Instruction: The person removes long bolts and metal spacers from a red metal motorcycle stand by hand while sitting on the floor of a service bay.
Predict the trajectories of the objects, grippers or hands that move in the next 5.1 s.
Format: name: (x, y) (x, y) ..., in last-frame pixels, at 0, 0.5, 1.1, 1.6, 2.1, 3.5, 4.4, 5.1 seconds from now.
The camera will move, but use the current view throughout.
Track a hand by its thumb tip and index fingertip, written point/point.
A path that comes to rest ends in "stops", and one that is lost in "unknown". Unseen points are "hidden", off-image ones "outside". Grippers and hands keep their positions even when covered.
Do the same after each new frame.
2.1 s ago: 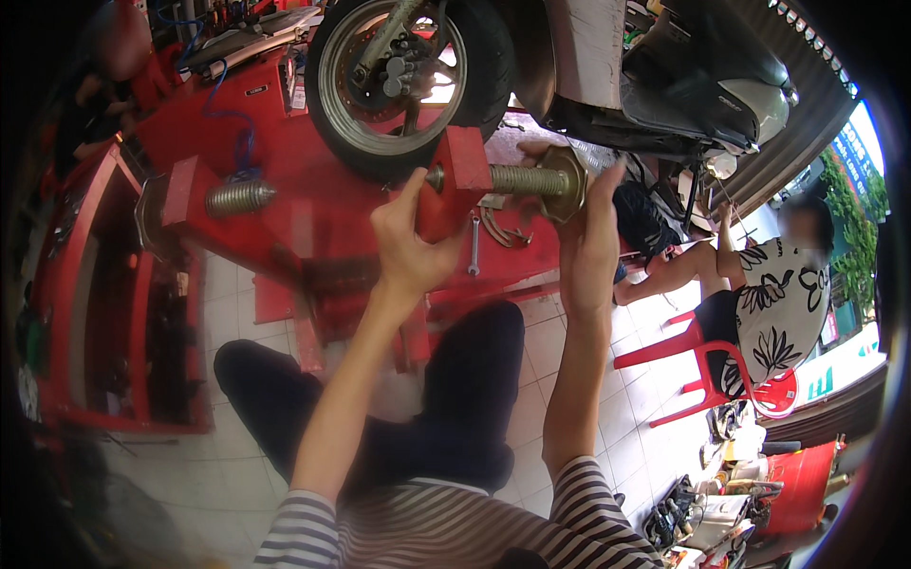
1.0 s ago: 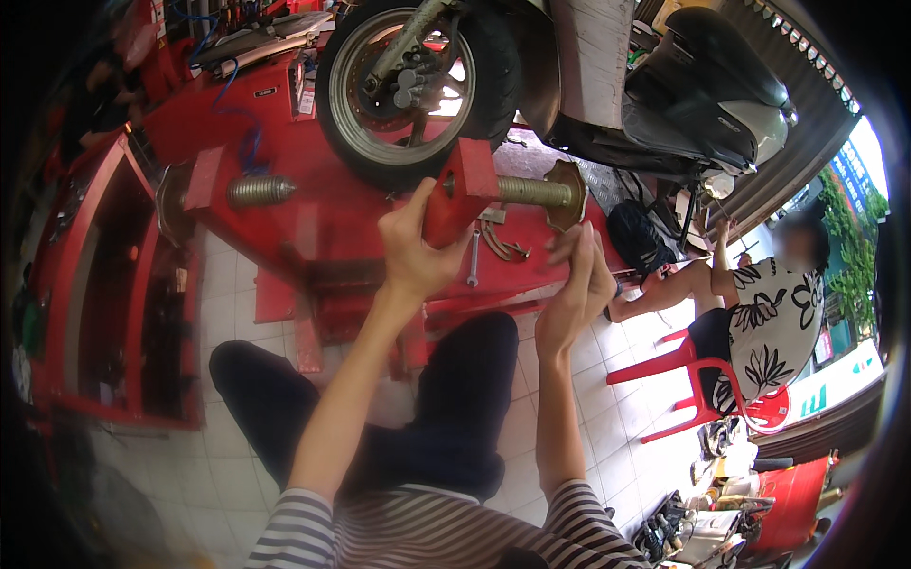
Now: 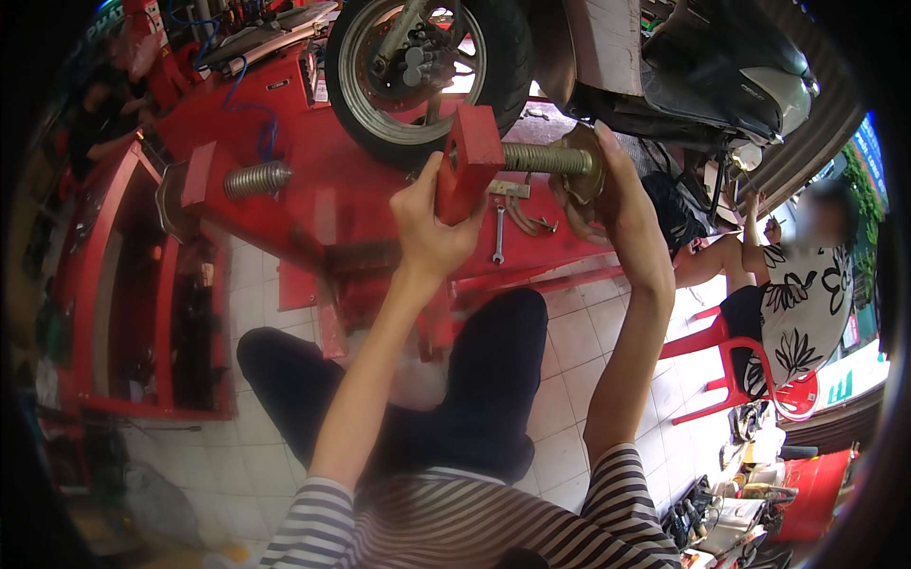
long brass-toned bolt with disc head: (551, 159) (553, 126) (481, 71) (499, 72) (496, 69) (520, 77) (529, 88) (525, 109)
red metal motorcycle stand: (367, 262) (392, 219) (356, 164) (361, 161) (355, 161) (358, 183) (361, 180) (364, 177)
left hand: (486, 193)/(459, 162) (496, 167)/(471, 132) (452, 121)/(430, 93) (461, 115)/(440, 86) (454, 109)/(437, 83) (474, 127)/(449, 85) (479, 133)/(453, 89) (481, 137)/(453, 99)
right hand: (604, 131)/(549, 169) (579, 140)/(565, 94) (504, 60)/(489, 57) (522, 81)/(506, 59) (496, 83)/(491, 57) (513, 94)/(510, 65) (513, 104)/(517, 74) (529, 106)/(521, 80)

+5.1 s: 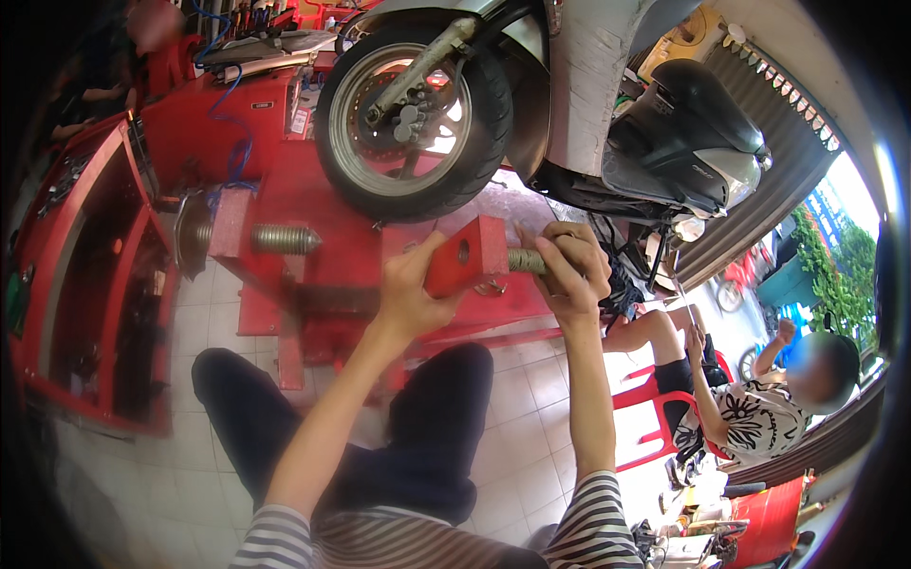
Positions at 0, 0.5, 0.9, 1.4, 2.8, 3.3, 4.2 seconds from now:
long brass-toned bolt with disc head: (530, 260) (547, 257) (549, 264) (543, 256) (538, 294) (537, 266) (513, 297)
left hand: (471, 271)/(451, 227) (475, 272)/(450, 222) (473, 273)/(454, 228) (465, 257)/(452, 238) (466, 297)/(453, 264) (457, 270)/(446, 243) (471, 247)/(450, 217)
right hand: (529, 248)/(538, 236) (529, 280)/(530, 244) (556, 265)/(544, 236) (565, 262)/(555, 225) (533, 331)/(559, 269) (574, 281)/(570, 248) (504, 303)/(520, 285)

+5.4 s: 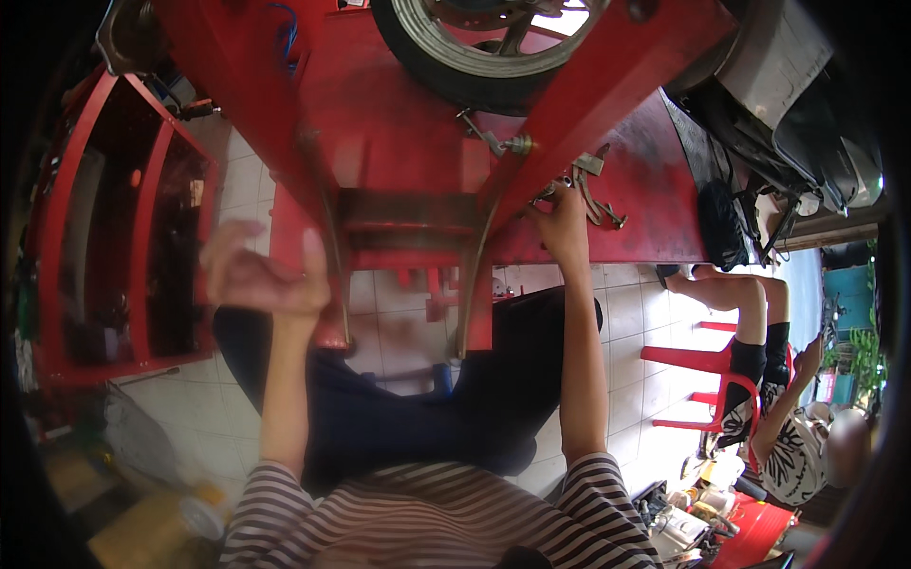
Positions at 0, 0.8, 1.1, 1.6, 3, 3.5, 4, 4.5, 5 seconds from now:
long brass-toned bolt with disc head: (548, 192) hidden hidden (516, 220) (516, 220) (516, 220) (516, 220) hidden hidden
long silver-toned bolt with disc head: (131, 34) (131, 34) (131, 34) (131, 34) (219, 77) (216, 46) (239, 47) (238, 65) (194, 221)
red metal motorcycle stand: (408, 216) (411, 219) (404, 215) (401, 227) (399, 255) (400, 247) (393, 248) (395, 252) (382, 280)
left hand: (305, 228)/(238, 237) (326, 200)/(306, 166) (321, 204)/(307, 170) (120, 171)/(170, 70) unknown
right hand: (519, 201)/(521, 191) (523, 209)/(531, 179) (579, 156)/(630, 89) (506, 84)/(568, 56) (516, 159)/(589, 137) (520, 131)/(584, 117) (508, 136)/(574, 121) (517, 149)/(592, 142) (506, 204)/(581, 198)

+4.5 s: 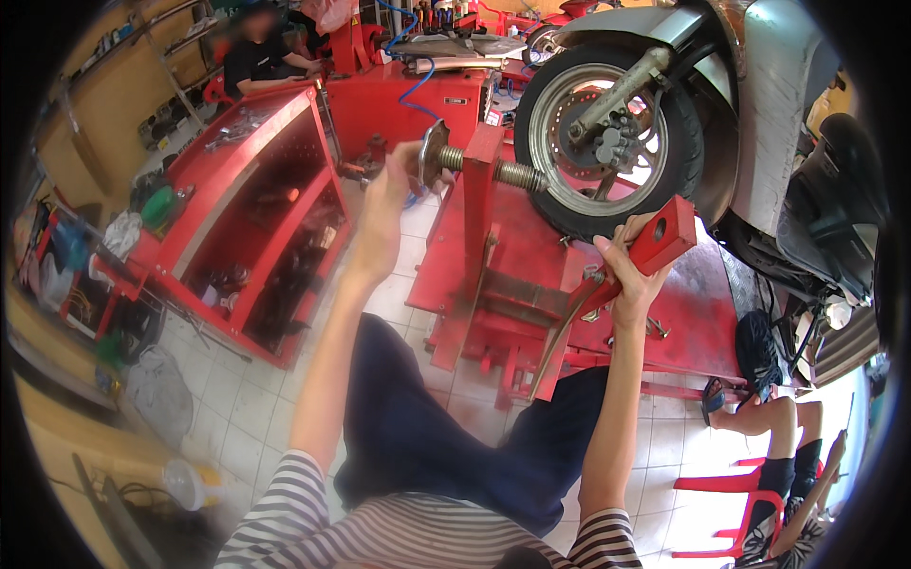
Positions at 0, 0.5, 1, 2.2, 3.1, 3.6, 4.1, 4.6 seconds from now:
long silver-toned bolt with disc head: (485, 168) (457, 222) (473, 182) (486, 178) (492, 169) (488, 169) (492, 171) (483, 211)
left hand: (392, 154)/(440, 155) (361, 174)/(402, 174) (408, 213)/(398, 150) (393, 218)/(412, 183) (433, 192)/(440, 145) (373, 167)/(425, 130) (407, 166)/(438, 132) (396, 219)/(410, 163)
right hand: (597, 238)/(628, 237) (590, 258)/(621, 259) (595, 230)/(618, 226) (599, 229)/(622, 222) (599, 222)/(619, 216) (597, 221)/(618, 217) (599, 223)/(620, 220) (596, 250)/(627, 243)

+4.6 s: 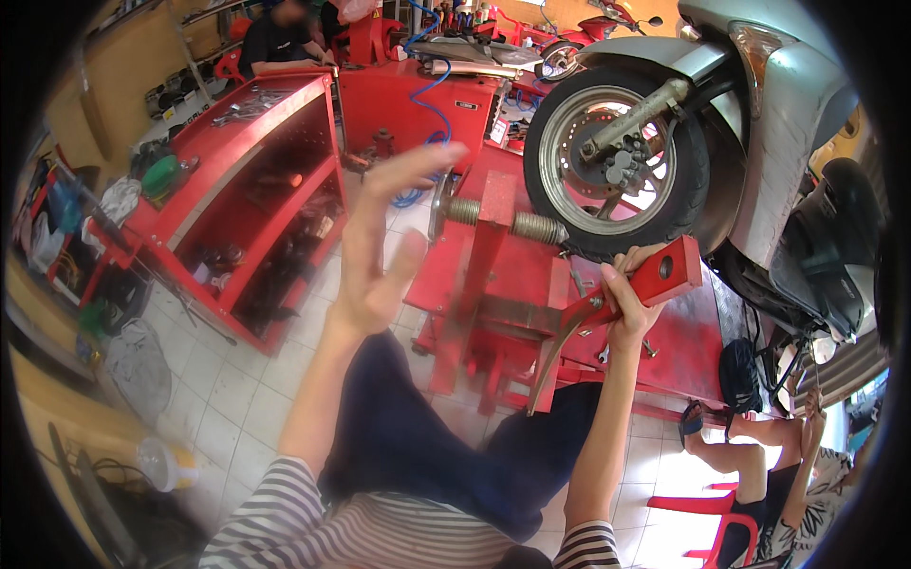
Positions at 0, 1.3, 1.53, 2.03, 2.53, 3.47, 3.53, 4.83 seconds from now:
long silver-toned bolt with disc head: (497, 220) (483, 251) (485, 247) (480, 251) (480, 246) (467, 255) stops
left hand: (432, 218)/(448, 164) (404, 274)/(417, 196) (409, 263)/(431, 195) (428, 295)/(403, 179) (418, 256)/(384, 165) (393, 253)/(399, 186) (416, 285)/(402, 184) (407, 295)/(416, 225)
right hand: (604, 268)/(634, 265) (597, 290)/(630, 287) (598, 290)/(631, 287) (598, 293)/(631, 289) (601, 285)/(633, 285) (603, 287)/(631, 293) stops

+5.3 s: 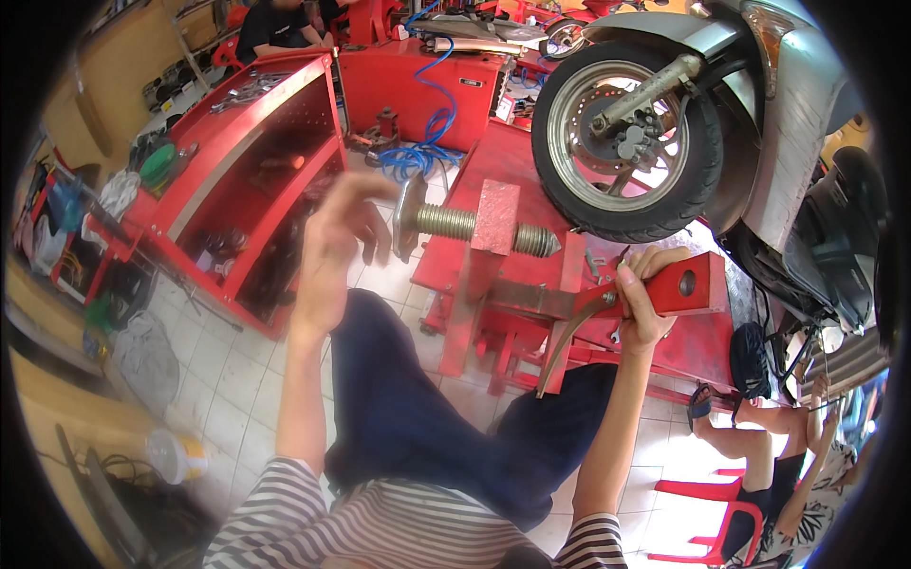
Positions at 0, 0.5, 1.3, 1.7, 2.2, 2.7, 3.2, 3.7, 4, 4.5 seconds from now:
long silver-toned bolt with disc head: (470, 228) (461, 240) (464, 238) (456, 238) (460, 234) (455, 236) (470, 191) stops
left hand: (429, 256)/(401, 152) (396, 245)/(391, 160) (414, 261)/(389, 167) (373, 236)/(387, 167) (394, 245)/(383, 174) (361, 209)/(388, 155) (428, 228)/(426, 143) (426, 214)/(428, 132) (410, 194)/(412, 123) (397, 176)/(406, 134)
right hand: (624, 267)/(650, 274) (615, 275)/(647, 278) (617, 274)/(650, 276) (616, 275)/(648, 278) (618, 275)/(648, 278) (619, 273)/(648, 278) (621, 248)/(650, 250) stops

